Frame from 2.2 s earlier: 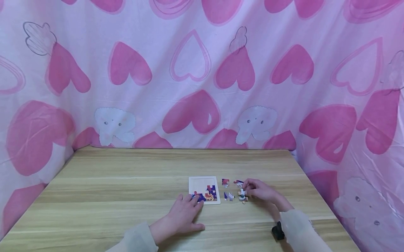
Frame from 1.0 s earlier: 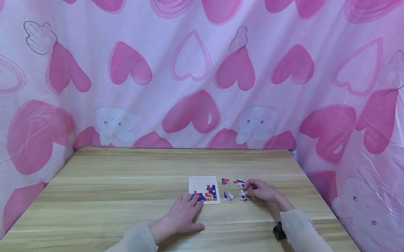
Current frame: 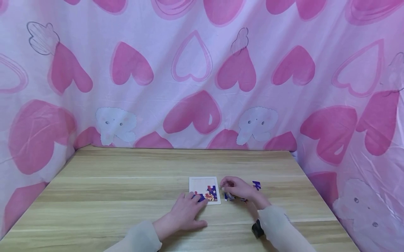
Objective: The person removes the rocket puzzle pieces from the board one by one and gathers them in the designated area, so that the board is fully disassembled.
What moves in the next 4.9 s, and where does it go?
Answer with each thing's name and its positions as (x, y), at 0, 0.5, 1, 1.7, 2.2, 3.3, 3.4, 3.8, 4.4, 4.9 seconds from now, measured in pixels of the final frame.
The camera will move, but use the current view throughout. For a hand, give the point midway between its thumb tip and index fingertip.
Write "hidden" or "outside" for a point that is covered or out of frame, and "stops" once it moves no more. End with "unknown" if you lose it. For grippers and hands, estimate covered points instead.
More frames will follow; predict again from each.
red and purple puzzle piece: (212, 190) (212, 190) (212, 189) (213, 189) (215, 188) (243, 191) (246, 191) (255, 194) (258, 195) (259, 196)
right hand: (222, 189) (214, 188) (212, 188) (212, 189) (216, 188) (245, 193) (248, 193) (258, 194) (261, 195) (262, 195)

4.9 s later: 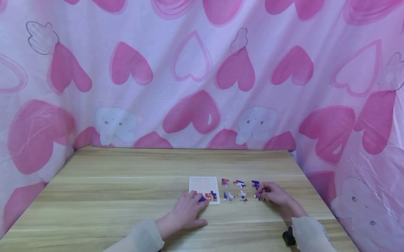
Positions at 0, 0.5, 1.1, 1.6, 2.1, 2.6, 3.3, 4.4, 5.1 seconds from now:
blue and red corner puzzle piece: hidden (195, 197) (195, 197) (195, 197) (195, 197) (195, 197) (195, 198) (196, 195) (209, 190)
right hand: (262, 195) (258, 191) (237, 187) (220, 188) (204, 189) (199, 189) (196, 192) (194, 190) (208, 185)

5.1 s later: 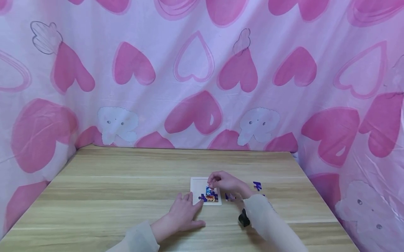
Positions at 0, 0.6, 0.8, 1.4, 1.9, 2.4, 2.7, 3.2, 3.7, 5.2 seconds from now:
blue and red corner puzzle piece: (210, 190) (226, 197) (230, 201) (233, 211) stops
left hand: (205, 214) (205, 214) (205, 214) (205, 215) (204, 215) (204, 215) (204, 215) (204, 215) (203, 212) (197, 210)
right hand: (210, 186) (226, 192) (230, 197) (232, 206) (232, 205) (226, 195) (218, 194) (211, 196) (210, 198) (209, 201)

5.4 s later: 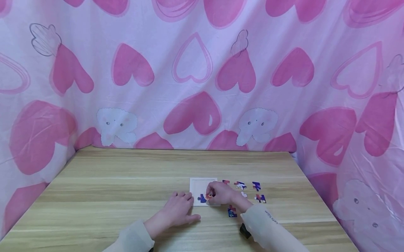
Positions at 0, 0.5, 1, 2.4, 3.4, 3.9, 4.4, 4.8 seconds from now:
purple and orange puzzle piece: (204, 199) (204, 199) (205, 198) (239, 205) (246, 211) stops
right hand: (208, 201) (208, 201) (209, 198) (244, 204) (251, 209) (251, 208) (238, 199) (224, 198)

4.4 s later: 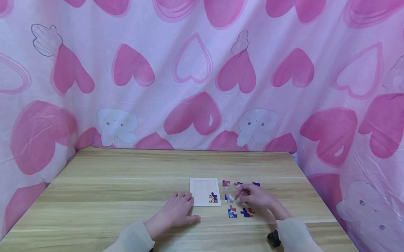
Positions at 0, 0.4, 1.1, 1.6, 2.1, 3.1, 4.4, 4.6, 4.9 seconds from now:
cream and purple corner puzzle piece: (213, 198) (213, 198) (213, 198) (213, 198) (213, 199) (213, 200) (214, 200) (216, 199) (224, 200)
right hand: (238, 199) (225, 199) (214, 197) (213, 198) (214, 199) (213, 202) (215, 198) (218, 197) (227, 198)

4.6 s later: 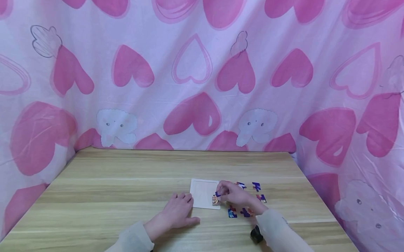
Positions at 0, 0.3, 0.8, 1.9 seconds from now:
cream and purple corner puzzle piece: (216, 200) (224, 200) (239, 203) hidden
right hand: (218, 197) (226, 198) (242, 201) unknown

